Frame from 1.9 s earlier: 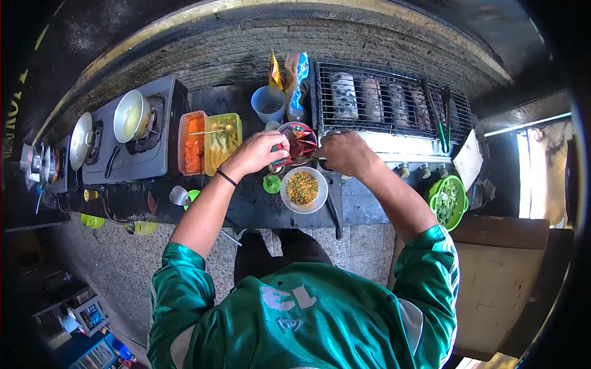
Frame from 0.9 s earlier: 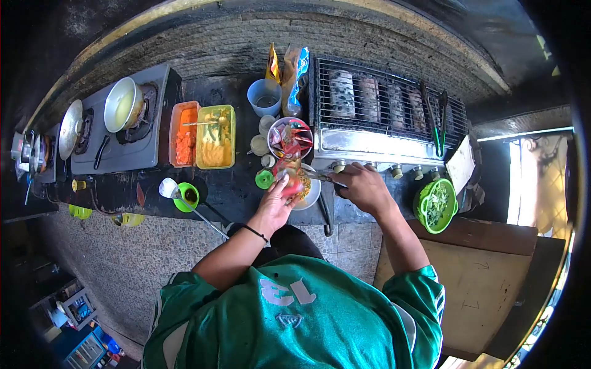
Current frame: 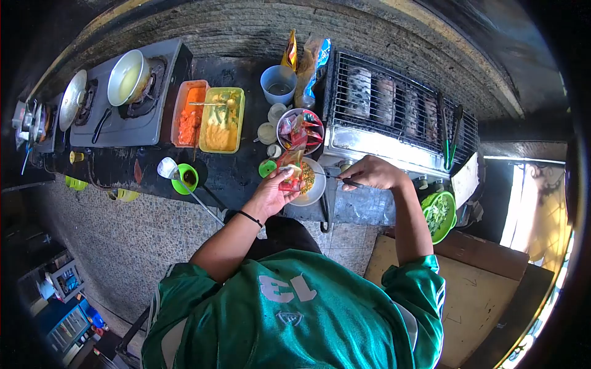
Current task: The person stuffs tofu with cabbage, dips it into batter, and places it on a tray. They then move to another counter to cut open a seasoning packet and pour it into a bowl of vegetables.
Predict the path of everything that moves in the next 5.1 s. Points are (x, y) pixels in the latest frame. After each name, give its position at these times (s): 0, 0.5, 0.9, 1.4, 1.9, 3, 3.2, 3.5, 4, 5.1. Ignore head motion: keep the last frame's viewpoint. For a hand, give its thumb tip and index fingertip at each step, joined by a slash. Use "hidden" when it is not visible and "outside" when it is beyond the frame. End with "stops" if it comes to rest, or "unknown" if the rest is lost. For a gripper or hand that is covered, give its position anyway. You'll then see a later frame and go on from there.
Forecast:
black-handled scissors: (342, 180) (329, 177) (325, 178) (320, 178) (314, 176) (309, 179) (310, 179) (309, 180) (307, 180) (351, 209)
strip of red seasoning packets: (296, 149) (300, 148) (301, 148) (300, 148) (299, 148) (302, 149) (300, 149) (301, 148) (301, 148) (307, 144)
single red seasoning packet: (290, 181) (294, 185) (292, 187) (292, 188) (292, 187) (297, 194) (297, 196) (298, 198) (299, 197) (280, 183)
left hand: (289, 170)/(292, 167) (295, 176)/(298, 174) (294, 178)/(299, 176) (295, 178)/(299, 174) (297, 179)/(303, 176) (302, 185)/(310, 182) (305, 186)/(313, 185) (307, 189)/(313, 187) (306, 190)/(311, 188) (286, 189)/(291, 185)
right hand: (346, 187)/(340, 180) (334, 182)/(328, 179) (329, 184)/(324, 180) (321, 185)/(318, 179) (315, 183)/(314, 180) (309, 184)/(307, 178) (309, 184)/(306, 177) (309, 185)/(306, 178) (309, 186)/(305, 177) (350, 221)/(359, 208)

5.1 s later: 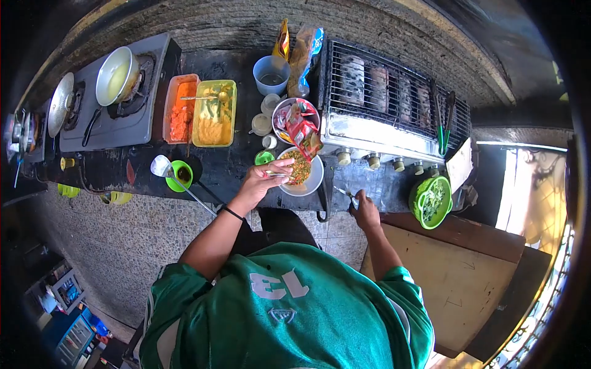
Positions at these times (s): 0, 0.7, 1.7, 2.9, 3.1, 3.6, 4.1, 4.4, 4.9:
strip of red seasoning packets: (303, 132) (303, 132) (301, 113) (301, 124) (294, 121) (300, 126) stops
single red seasoning packet: (279, 173) (270, 183) (258, 183) (256, 185) (257, 185) (246, 186) (205, 207) (142, 273) (134, 341)
left hand: (286, 179)/(290, 175) (274, 187)/(279, 183) (261, 184)/(266, 178) (257, 185)/(262, 176) (258, 184)/(264, 177) (247, 185)/(251, 177) (207, 210)/(210, 204) (142, 280)/(138, 275) (136, 345)/(132, 343)
right hand: (349, 209)/(357, 196) (356, 198)/(356, 200) (319, 125)/(322, 122) (321, 133)/(323, 130) (313, 125)/(315, 123) (326, 129)/(330, 125) (269, 200)/(272, 182) (154, 271)/(147, 262) (136, 337)/(134, 335)

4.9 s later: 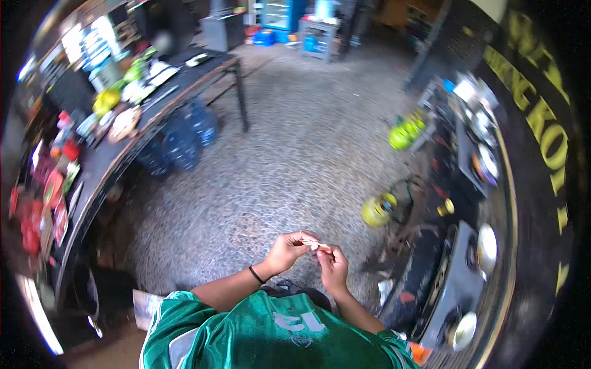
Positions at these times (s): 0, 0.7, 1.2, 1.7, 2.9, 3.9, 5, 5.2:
single red seasoning packet: (317, 245) (266, 126) (307, 122) (376, 221) (443, 318) (436, 346) (431, 355) (432, 349)
left hand: (314, 249)/(319, 245) (227, 123)/(246, 117) (290, 100)/(310, 104) (381, 198)/(390, 214) (452, 306)/(452, 319) (447, 340)/(443, 352) (441, 347)/(441, 359) (443, 343)/(442, 354)
right hand: (319, 253)/(320, 248) (266, 127)/(266, 124) (306, 125)/(312, 117) (367, 225)/(381, 219) (439, 319)/(440, 324) (437, 350)/(433, 355) (426, 358)/(433, 359) (429, 351)/(435, 355)

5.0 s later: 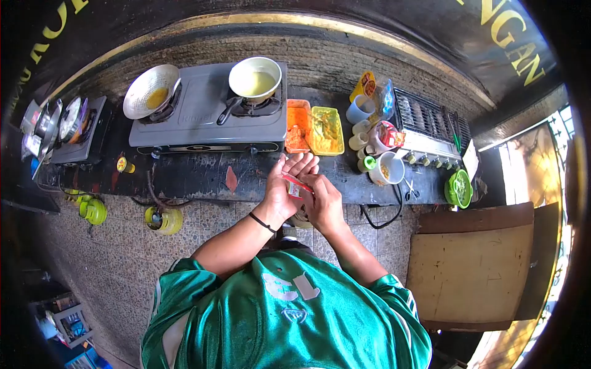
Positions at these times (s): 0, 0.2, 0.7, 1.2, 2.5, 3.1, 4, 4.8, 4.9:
single red seasoning packet: (296, 185) (285, 193) (296, 180) (300, 180) (316, 177) (338, 186) (355, 171) hidden hidden
left hand: (281, 155)/(300, 154) (273, 154)/(292, 153) (272, 151)/(290, 152) (279, 150)/(297, 150) (296, 150)/(315, 151) (303, 147)/(318, 148) (274, 163)/(287, 159) (217, 215)/(227, 204) (203, 237)/(210, 226)
right hand: (303, 192)/(303, 179) (290, 195)/(295, 181) (297, 190)/(300, 176) (299, 186)/(303, 177) (313, 179)/(320, 177) (336, 190)/(340, 186) (356, 177)/(357, 176) (338, 183)/(342, 178) (316, 192)/(319, 185)

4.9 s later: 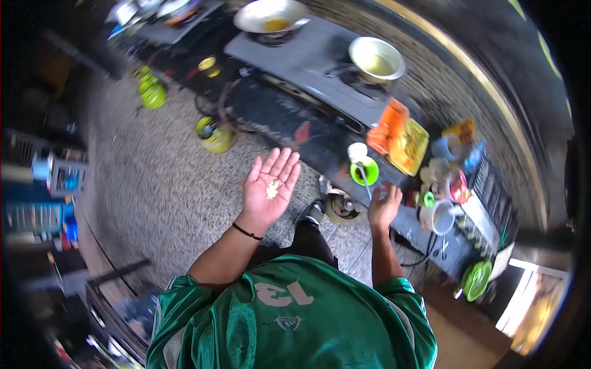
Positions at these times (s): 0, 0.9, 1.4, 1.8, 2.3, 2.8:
left hand: (256, 158)/(273, 151) (127, 325)/(121, 313) (114, 336)/(108, 328) (119, 352)/(113, 347) (125, 361)/(120, 357) (126, 365)/(121, 361)
right hand: (377, 190)/(383, 186) (131, 327)/(131, 325) (110, 331)/(111, 331) (113, 351)/(113, 351) (106, 357)/(105, 355) (110, 359)/(111, 358)

